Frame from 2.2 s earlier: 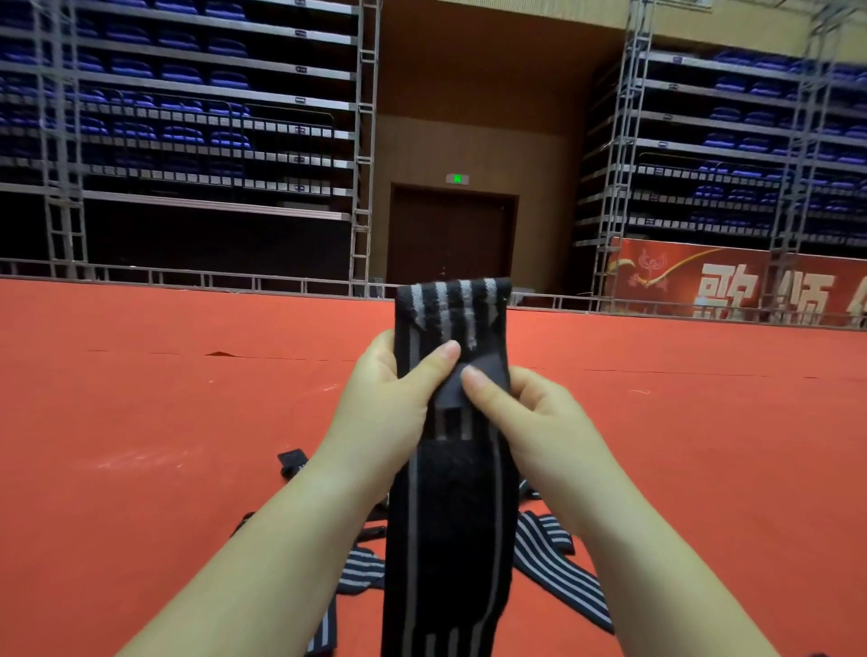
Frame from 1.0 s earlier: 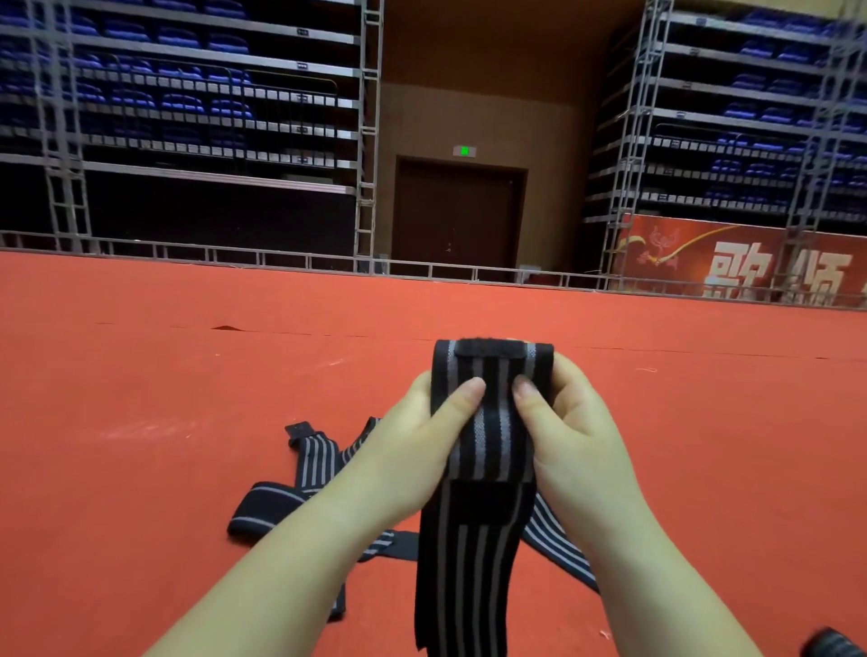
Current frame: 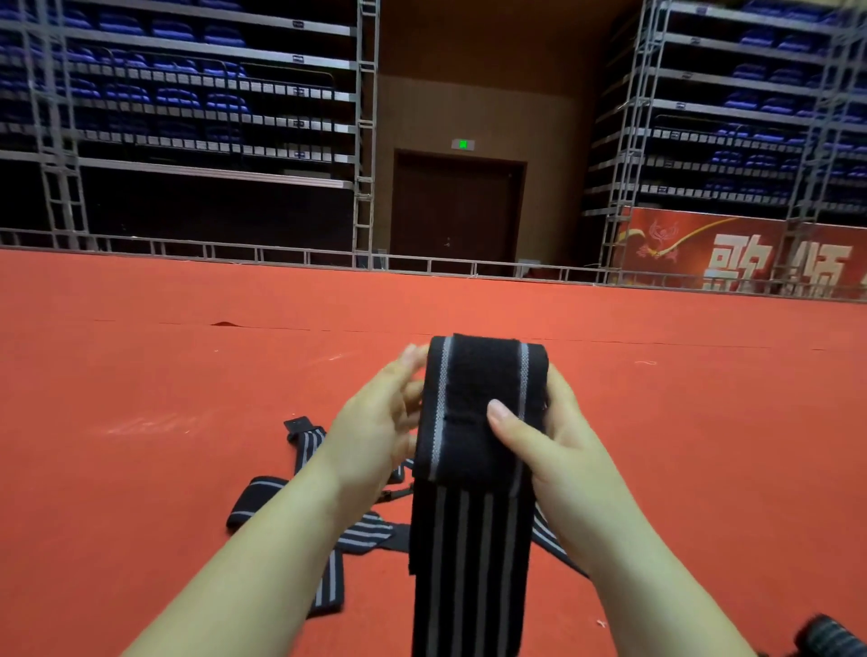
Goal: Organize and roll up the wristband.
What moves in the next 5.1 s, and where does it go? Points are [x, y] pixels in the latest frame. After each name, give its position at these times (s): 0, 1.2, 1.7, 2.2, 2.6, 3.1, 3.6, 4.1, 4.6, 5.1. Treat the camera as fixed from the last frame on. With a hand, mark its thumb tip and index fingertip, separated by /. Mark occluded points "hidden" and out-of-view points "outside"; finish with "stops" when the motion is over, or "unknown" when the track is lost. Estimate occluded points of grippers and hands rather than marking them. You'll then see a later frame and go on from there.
black wrist wrap with grey stripes: [478, 467] [475, 454] outside outside [597, 570] [741, 603] [735, 610] stops
black wrist wrap with grey stripes: [551, 542] [551, 542] [551, 542] [551, 542] [551, 542] [551, 542] [551, 542] [561, 454] [527, 442] [572, 482]
left hand: [431, 349]/[468, 343] [443, 387]/[461, 361] [441, 636]/[442, 592] outside/[444, 629] [591, 558]/[572, 528] [709, 580]/[703, 571] [673, 573]/[659, 574] [506, 497]/[506, 499] [514, 470]/[519, 456] [548, 490]/[556, 487]
right hand: [479, 414]/[500, 342] [469, 452]/[470, 414] outside/[444, 604] outside/[458, 623] [584, 570]/[574, 528] [716, 574]/[704, 560] [698, 581]/[685, 548] [530, 499]/[543, 477] [520, 453]/[523, 461] [546, 433]/[534, 412]

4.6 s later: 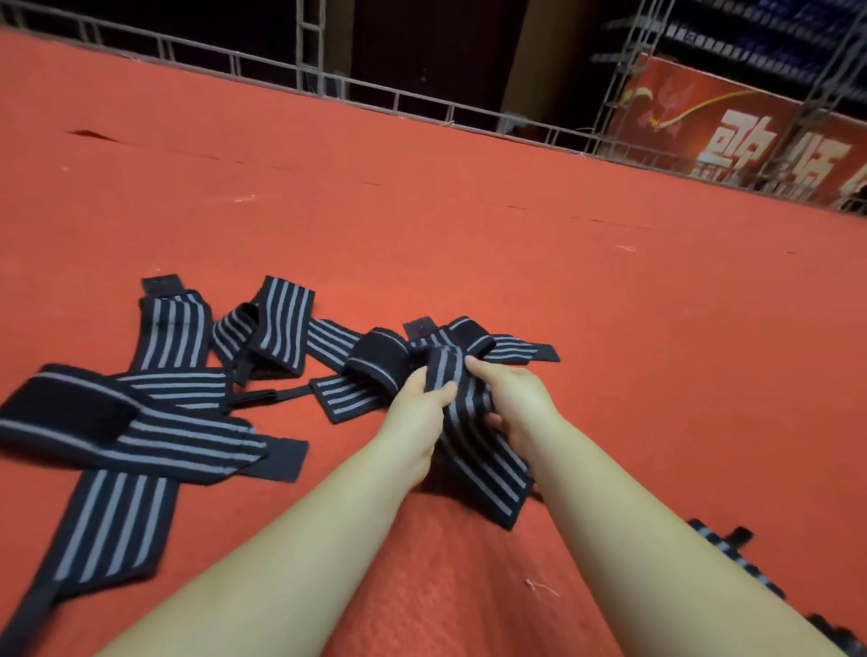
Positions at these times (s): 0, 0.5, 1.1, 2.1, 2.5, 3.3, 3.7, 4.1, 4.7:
black wrist wrap with grey stripes: [465, 413] [525, 489] [310, 597] outside outside [380, 655] stops
black wrist wrap with grey stripes: [377, 363] [377, 363] [377, 363] [377, 363] [377, 363] [377, 363] [377, 363] [389, 360] [328, 379]
left hand: [451, 384]/[460, 364] [495, 480]/[509, 447] [128, 506]/[149, 490] outside/[20, 630] outside/[255, 593] [372, 543]/[379, 505] [371, 404]/[369, 394] [367, 348]/[378, 351] [323, 384]/[338, 370]
right hand: [462, 360]/[465, 372] [509, 351]/[494, 311] [308, 621]/[323, 581] outside/[482, 615] outside/[540, 643] [417, 542]/[430, 504] [393, 433]/[430, 389] [422, 403]/[416, 372] [303, 386]/[350, 346]

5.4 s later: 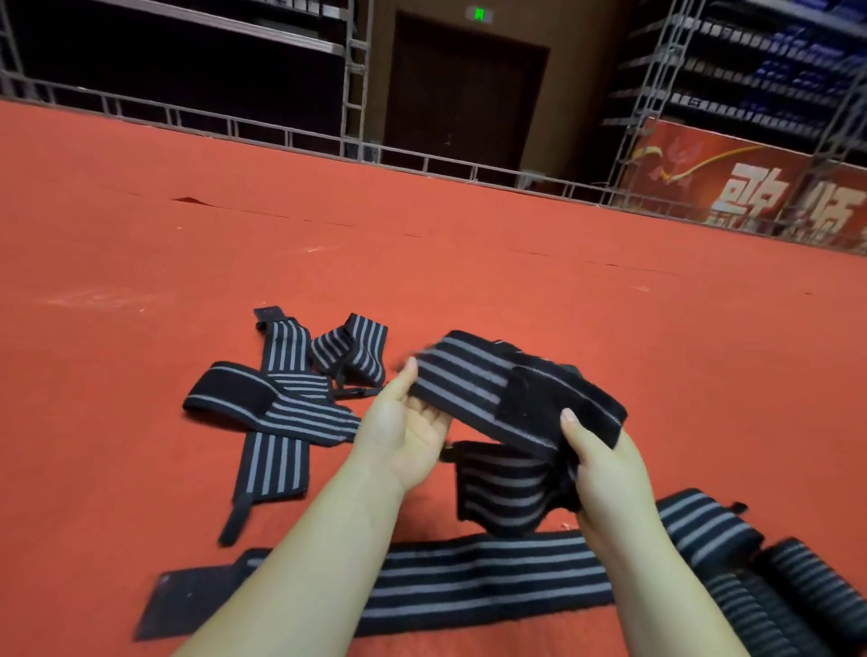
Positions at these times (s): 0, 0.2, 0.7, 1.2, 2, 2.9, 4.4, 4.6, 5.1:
black wrist wrap with grey stripes: [522, 404] [535, 423] [449, 522] [409, 540] [340, 565] [345, 553] [367, 563] [375, 556] [419, 566]
left hand: [422, 359]/[446, 358] [389, 376]/[405, 370] [368, 465]/[411, 460] [244, 577]/[218, 598] [147, 618]/[128, 627] [126, 548]/[153, 549] [192, 578]/[194, 590] [234, 565]/[195, 576] [242, 570]/[186, 577]
right hand: [558, 412]/[544, 395] [582, 411]/[571, 398] [421, 523]/[384, 586] [338, 545]/[369, 536] [302, 580]/[314, 605] [279, 546]/[316, 575] [299, 583]/[317, 650] [306, 566]/[310, 587] [464, 541]/[481, 604]

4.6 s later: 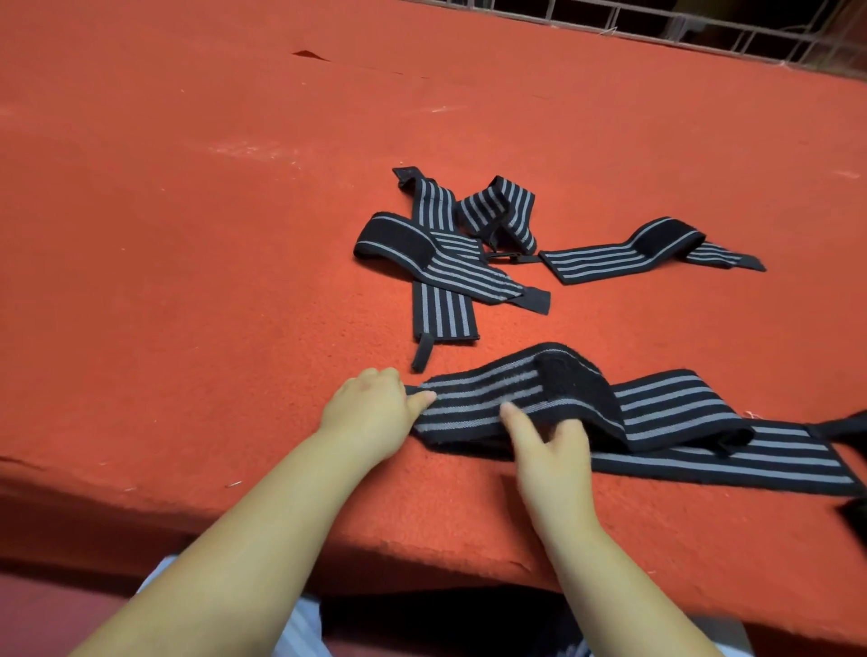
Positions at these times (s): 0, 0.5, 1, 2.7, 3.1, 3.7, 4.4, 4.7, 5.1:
black wrist wrap with grey stripes: [664, 465] [664, 465] [664, 465] [595, 426] [788, 109] outside outside outside outside
black wrist wrap with grey stripes: [572, 400] [610, 417] [604, 432] [595, 390] [824, 90] outside outside outside outside
left hand: [429, 387]/[391, 392] [433, 393]/[382, 392] [589, 422]/[571, 368] [550, 282]/[568, 286] outside unknown
right hand: [503, 397]/[507, 415] [653, 404]/[677, 461] [662, 435]/[667, 459] [593, 300]/[596, 293] outside unknown

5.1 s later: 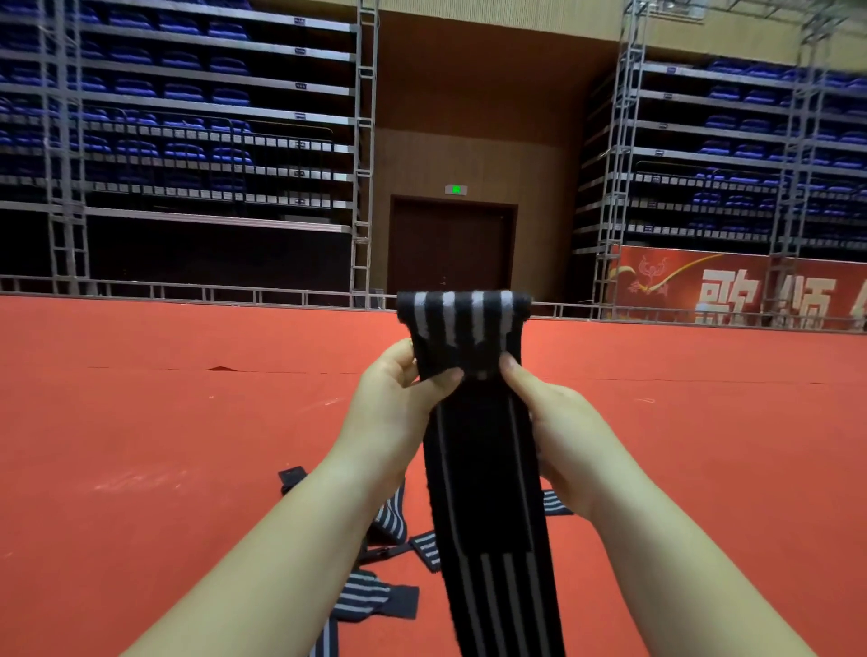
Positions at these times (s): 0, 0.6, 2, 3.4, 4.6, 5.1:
black wrist wrap with grey stripes: [485, 461] [475, 462] [470, 469] [498, 442] [455, 633] outside
black wrist wrap with grey stripes: [485, 461] [475, 462] [470, 469] [498, 442] [455, 633] outside
left hand: [464, 370]/[470, 344] [432, 337]/[483, 342] [450, 364]/[489, 355] [472, 361]/[495, 382] unknown
right hand: [489, 355]/[458, 389] [495, 354]/[489, 342] [502, 380]/[528, 322] [508, 395]/[492, 367] [459, 655]/[457, 598] outside

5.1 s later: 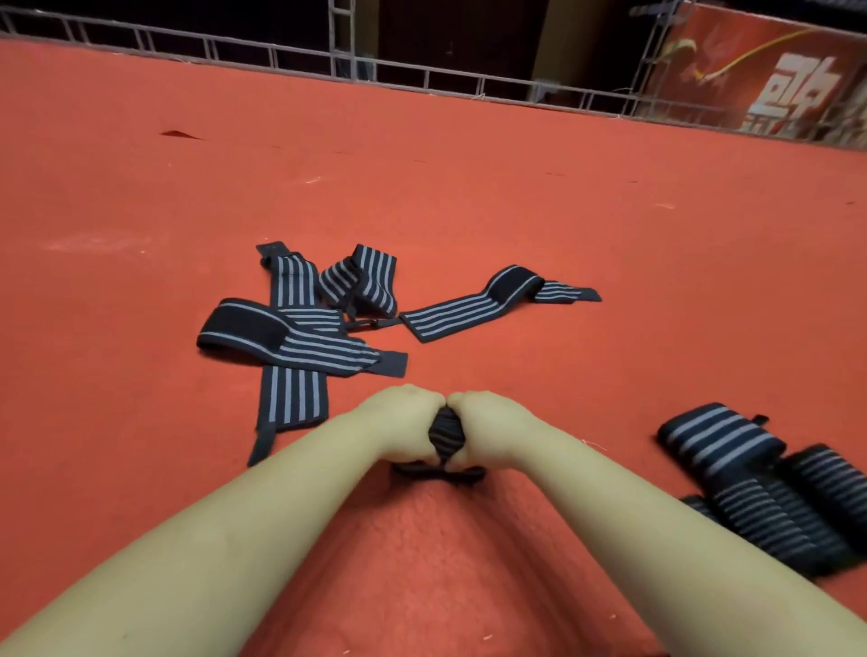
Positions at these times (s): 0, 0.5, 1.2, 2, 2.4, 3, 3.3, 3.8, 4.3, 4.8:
black wrist wrap with grey stripes: [446, 440] [613, 417] [669, 469] [659, 450] stops
black wrist wrap with grey stripes: [446, 440] [613, 417] [669, 469] [659, 450] stops
black wrist wrap with grey stripes: [284, 337] [284, 337] [284, 337] [284, 337] [284, 337] [283, 330] [283, 306] [354, 278] [423, 322] [381, 462]
right hand: [445, 463]/[445, 417] [600, 393]/[619, 386] [644, 431]/[669, 404] [363, 393]/[377, 374] [371, 370]/[398, 348] [391, 348]/[385, 346] [359, 309]/[351, 299] [392, 276]/[352, 354] [421, 329]/[410, 312] [419, 436]/[426, 432]

